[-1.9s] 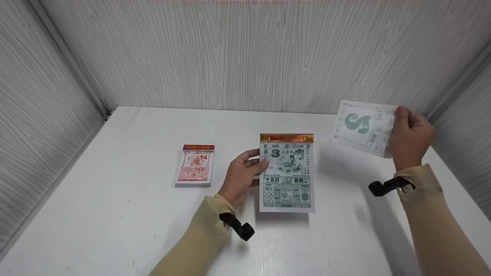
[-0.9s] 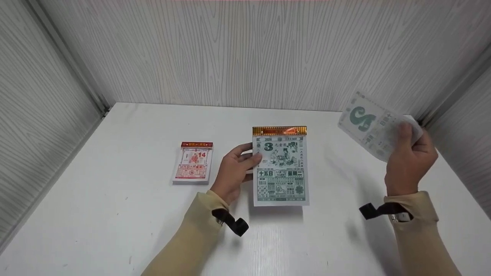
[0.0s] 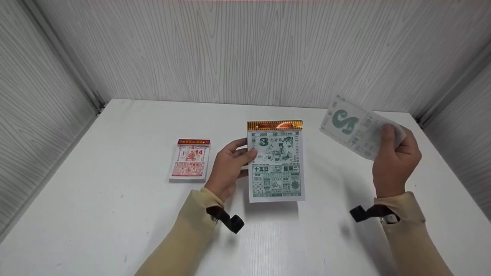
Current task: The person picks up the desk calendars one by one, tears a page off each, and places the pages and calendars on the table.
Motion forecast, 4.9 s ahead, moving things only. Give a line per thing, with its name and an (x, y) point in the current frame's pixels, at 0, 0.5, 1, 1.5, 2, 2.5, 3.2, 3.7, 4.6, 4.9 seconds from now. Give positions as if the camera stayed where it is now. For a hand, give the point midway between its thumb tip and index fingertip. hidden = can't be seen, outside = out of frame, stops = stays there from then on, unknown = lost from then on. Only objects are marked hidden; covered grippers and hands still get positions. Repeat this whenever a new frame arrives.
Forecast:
large green-print tear-off calendar: (275, 162) (276, 162) (292, 174) (308, 178) (307, 180) (303, 180) (303, 179) (306, 176) stops
green calendar page numbered 2: (361, 128) (355, 128) (350, 124) (351, 126) (352, 125) (350, 127) (349, 130) (350, 131) (366, 131) (355, 155)
left hand: (252, 140) (252, 141) (269, 153) (284, 158) (278, 162) (279, 162) (303, 199) (305, 197) stops
right hand: (379, 121) (373, 120) (367, 112) (368, 110) (368, 111) (365, 112) (364, 115) (363, 116) (370, 121) (351, 156)

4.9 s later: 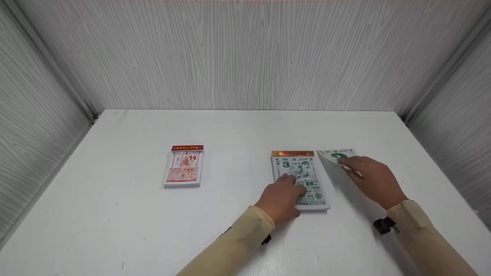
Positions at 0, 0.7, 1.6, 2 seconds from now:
green calendar page numbered 2: (342, 161) (342, 174) (349, 179) (349, 179)
left hand: (298, 198) (298, 199) (298, 198) (289, 189)
right hand: (338, 162) (333, 170) (322, 153) (285, 156)

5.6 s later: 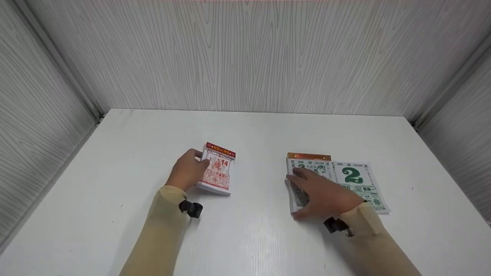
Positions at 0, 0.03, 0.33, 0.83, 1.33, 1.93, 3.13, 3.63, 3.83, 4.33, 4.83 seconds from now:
small red tear-off calendar: (216, 169) (216, 169) (221, 165) (235, 162) (257, 165) (273, 167) (269, 169) stops
left hand: (202, 154) (202, 153) (207, 150) (221, 147) (242, 150) (256, 152) (251, 147) stops

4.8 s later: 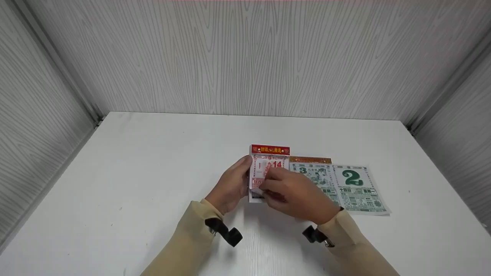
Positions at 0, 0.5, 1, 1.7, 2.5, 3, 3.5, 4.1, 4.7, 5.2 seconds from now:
small red tear-off calendar: (269, 173) (268, 173) (269, 175) (264, 170) (268, 180) (269, 184) (270, 185) stops
left hand: (251, 152) (250, 150) (251, 158) (251, 152) (254, 153) (257, 158) (257, 158) (260, 160) stops
right hand: (259, 190) (260, 188) (269, 167) (256, 177) (265, 166) (268, 170) (262, 177) (266, 170) (270, 166) (272, 162)

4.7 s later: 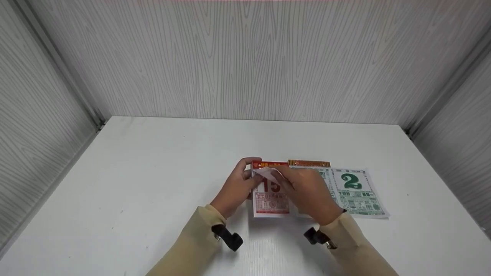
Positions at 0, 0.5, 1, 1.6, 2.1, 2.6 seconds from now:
red calendar page numbered 14: (268, 174) (274, 172) (275, 168) (275, 167) (275, 162) (275, 157)
right hand: (269, 169) (271, 165) (272, 154) (274, 152) (269, 145) (267, 135)

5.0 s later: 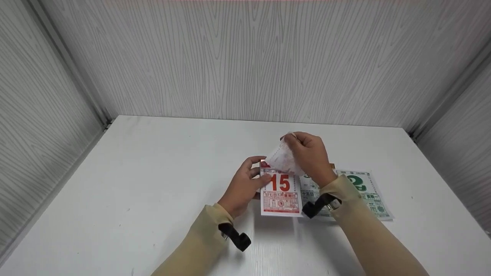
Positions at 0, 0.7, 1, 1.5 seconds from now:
red calendar page numbered 14: (283, 158) (284, 156) (286, 155) (292, 152)
right hand: (280, 134) (283, 131) (286, 130) (294, 128)

